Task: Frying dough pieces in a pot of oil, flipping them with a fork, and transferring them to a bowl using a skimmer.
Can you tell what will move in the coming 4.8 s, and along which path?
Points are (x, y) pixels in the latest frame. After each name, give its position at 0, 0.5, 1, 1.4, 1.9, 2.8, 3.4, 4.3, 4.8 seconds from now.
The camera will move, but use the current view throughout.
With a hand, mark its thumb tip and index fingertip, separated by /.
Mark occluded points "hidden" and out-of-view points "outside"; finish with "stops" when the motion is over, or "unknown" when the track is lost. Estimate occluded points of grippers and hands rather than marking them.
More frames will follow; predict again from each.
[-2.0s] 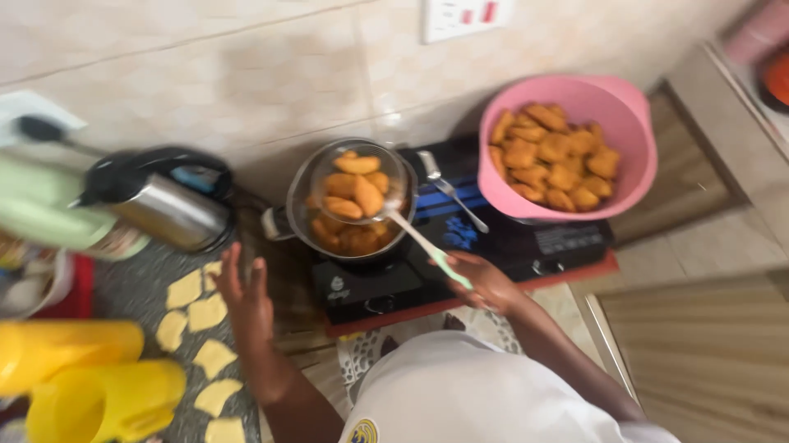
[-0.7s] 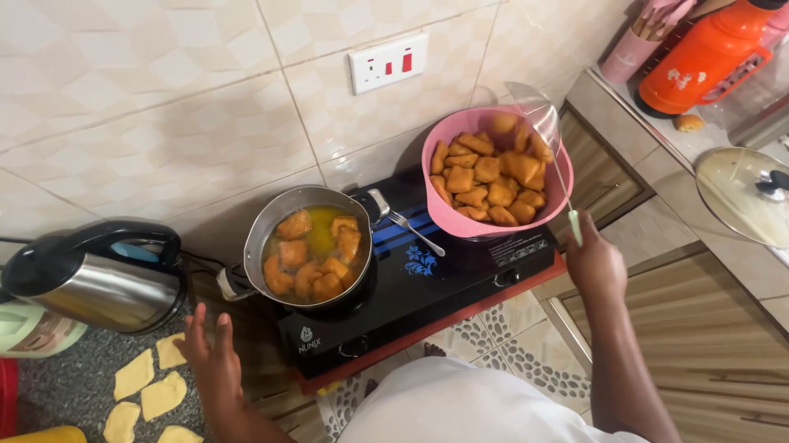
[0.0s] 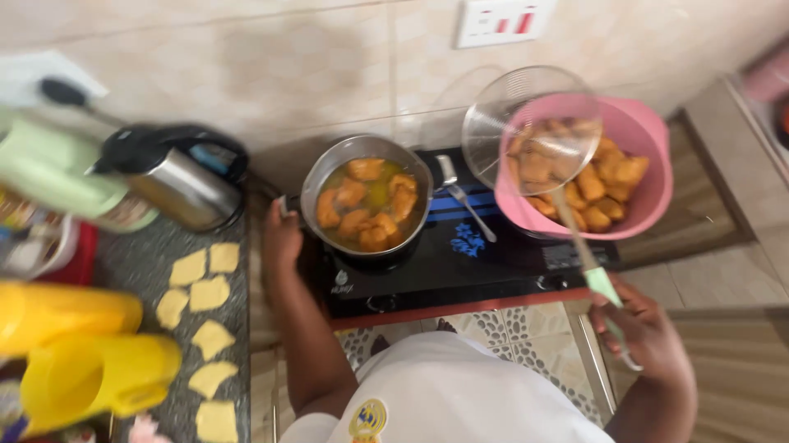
metal skimmer with green handle: (557, 194) (411, 182) (418, 163) (430, 180) (420, 207) (392, 229) (386, 223) (387, 232) (387, 218)
large batch of fried dough pieces: (366, 207) (366, 207) (366, 207) (358, 217) (355, 208) (339, 211) (335, 202) (334, 209) (337, 198)
left hand: (292, 214)/(287, 202) (302, 222)/(281, 209) (304, 220)/(282, 205) (300, 220)/(281, 210) (294, 213)/(277, 207) (293, 220)/(280, 218) (289, 218)/(280, 216) (284, 217)/(276, 215) (288, 215)/(273, 207)
right hand: (597, 309)/(593, 302) (476, 232)/(462, 203) (491, 185)/(480, 171) (495, 179)/(493, 178) (490, 217)/(477, 219) (453, 254)/(444, 256) (440, 256)/(433, 249) (448, 265)/(439, 261) (442, 253)/(432, 246)

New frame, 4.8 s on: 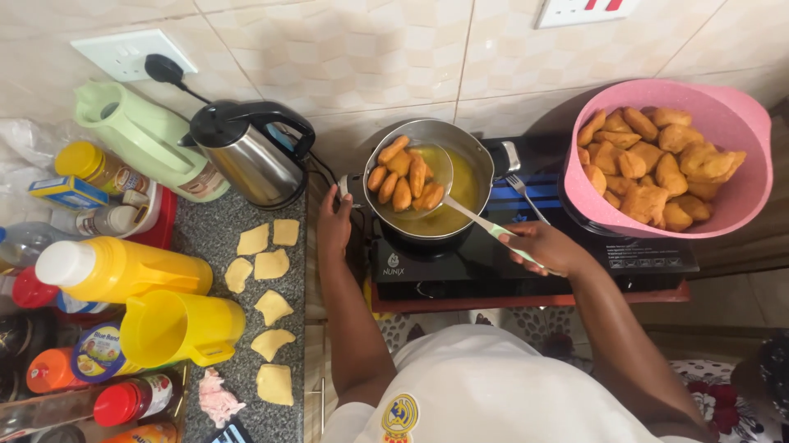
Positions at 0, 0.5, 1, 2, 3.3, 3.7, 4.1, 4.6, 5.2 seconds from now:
metal skimmer with green handle: (448, 201) (445, 205) (443, 206) (443, 212) (442, 210) (445, 213) (453, 208) (470, 211) (474, 211)
large batch of fried dough pieces: (404, 176) (405, 175) (402, 176) (401, 183) (400, 187) (402, 186) (412, 181) (430, 176) (435, 172)
right hand: (504, 239)/(492, 232) (499, 251)/(486, 242) (496, 252)/(486, 243) (498, 261)/(487, 248) (504, 256)/(490, 244) (503, 257)/(491, 245) (516, 259)/(502, 248) (527, 268)/(513, 258) (525, 274)/(512, 261)

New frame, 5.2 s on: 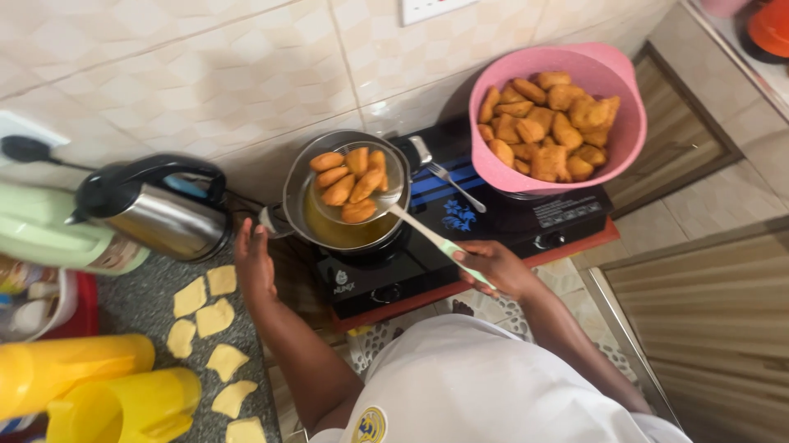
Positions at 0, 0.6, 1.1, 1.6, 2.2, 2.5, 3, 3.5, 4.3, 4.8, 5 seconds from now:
metal skimmer with green handle: (396, 209) (519, 161) (588, 128) (654, 85) (580, 113) (581, 134) (574, 111) (584, 122) (588, 139) (449, 140) (401, 163)
large batch of fried dough pieces: (349, 181) (474, 92) (547, 88) (543, 102) (544, 98) (544, 97) (542, 98) (537, 102) (538, 112) stops
left hand: (261, 221)/(249, 216) (247, 230)/(233, 224) (244, 231)/(231, 222) (251, 218)/(240, 209) (253, 248)/(239, 241) (255, 254)/(244, 251) (264, 241)/(252, 237) (249, 264)/(240, 260) (249, 272)/(240, 265) (235, 288)/(224, 278) (233, 304)/(219, 298)
right hand: (457, 257)/(444, 247) (564, 239)/(552, 223) (596, 205)/(597, 199) (650, 190)/(672, 166) (621, 205)/(632, 181) (629, 227)/(640, 199) (618, 204)/(628, 177) (634, 218)/(644, 195) (632, 238)/(643, 210) (521, 227)/(523, 194) (471, 217)/(462, 191)

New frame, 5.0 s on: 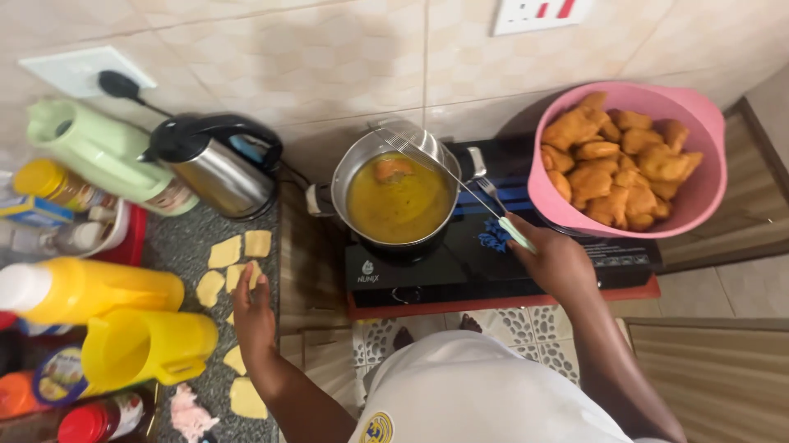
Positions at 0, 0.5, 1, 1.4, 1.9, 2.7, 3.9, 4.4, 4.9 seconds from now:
metal skimmer with green handle: (454, 176) (419, 186) (400, 215) (400, 217) (413, 217) (748, 151) (696, 159) (578, 164) (578, 164)
single fried dough piece: (392, 169) (392, 169) (363, 217) (361, 218) (361, 214) (671, 125) hidden hidden hidden
large square raw dough piece: (248, 397) (248, 397) (248, 397) (248, 397) (248, 397) (248, 397) (248, 397) (239, 378) (245, 378)
left hand: (264, 275)/(252, 266) (252, 323)/(241, 314) (253, 323)/(242, 312) (256, 313)/(244, 303) (265, 302)/(253, 289) (309, 247)/(304, 234) (339, 257)/(327, 244) (245, 367)/(219, 374) (249, 390)/(221, 391)
right hand: (512, 246)/(509, 217) (490, 238)/(483, 215) (471, 266)/(463, 248) (474, 275)/(466, 253) (480, 273)/(470, 254) (675, 259)/(704, 240) (723, 280)/(707, 222) (511, 164)/(505, 139) (283, 353)/(257, 347)

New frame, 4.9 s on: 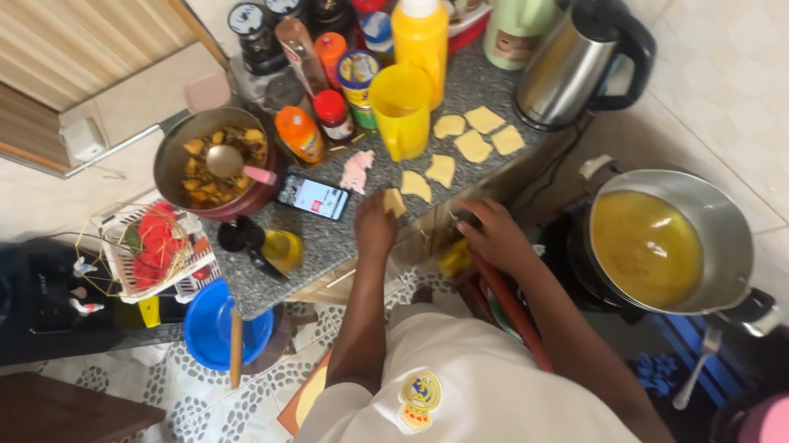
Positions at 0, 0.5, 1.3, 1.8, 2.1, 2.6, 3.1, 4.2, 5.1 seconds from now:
curved raw dough piece: (415, 186) (412, 183) (425, 179) (647, 230) (654, 294) (654, 255) stops
large square raw dough piece: (393, 202) (399, 206) (393, 210) (386, 214) (388, 214) (394, 215) (469, 238) (644, 263) (626, 262)
left hand: (393, 211)/(383, 190) (392, 202)/(390, 189) (387, 203)/(391, 191) (390, 205)/(388, 196) (388, 206)/(392, 198) (397, 211)/(397, 204) (468, 223)/(471, 209) (505, 228)/(513, 213) (449, 172)/(431, 155)
right hand: (460, 226)/(455, 203) (412, 187)/(417, 175) (426, 176)/(426, 162) (649, 238)/(649, 217) (674, 305)/(647, 289) (737, 327)/(723, 294) (508, 261)/(521, 223) (618, 272)/(621, 290) (552, 255)/(551, 244)

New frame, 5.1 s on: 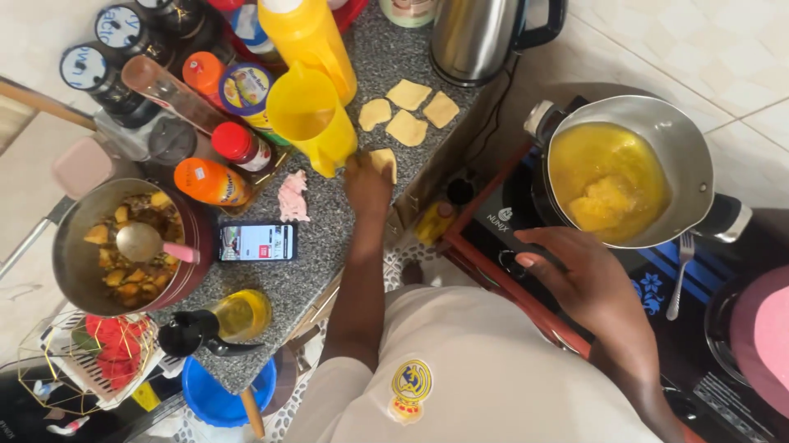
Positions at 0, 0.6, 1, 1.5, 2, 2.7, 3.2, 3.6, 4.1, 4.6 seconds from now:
angular raw dough piece: (383, 164) (391, 167) (389, 172) (474, 231) (640, 225) (650, 229) hidden hidden hidden hidden
left hand: (390, 164)/(366, 152) (392, 162)/(377, 148) (393, 172)/(392, 160) (466, 226)/(462, 195) (443, 232)/(447, 216) (415, 221)/(418, 208) (396, 161)/(383, 144) (400, 129)/(390, 114) (403, 124)/(389, 114) (402, 126)/(393, 119)
right hand: (522, 259)/(517, 240) (523, 272)/(515, 246) (506, 259)/(497, 240) (473, 226)/(467, 212) (637, 227)/(617, 212) outside (563, 210)/(558, 189) (441, 112)/(449, 100) (433, 113)/(446, 108) (429, 106)/(434, 99)

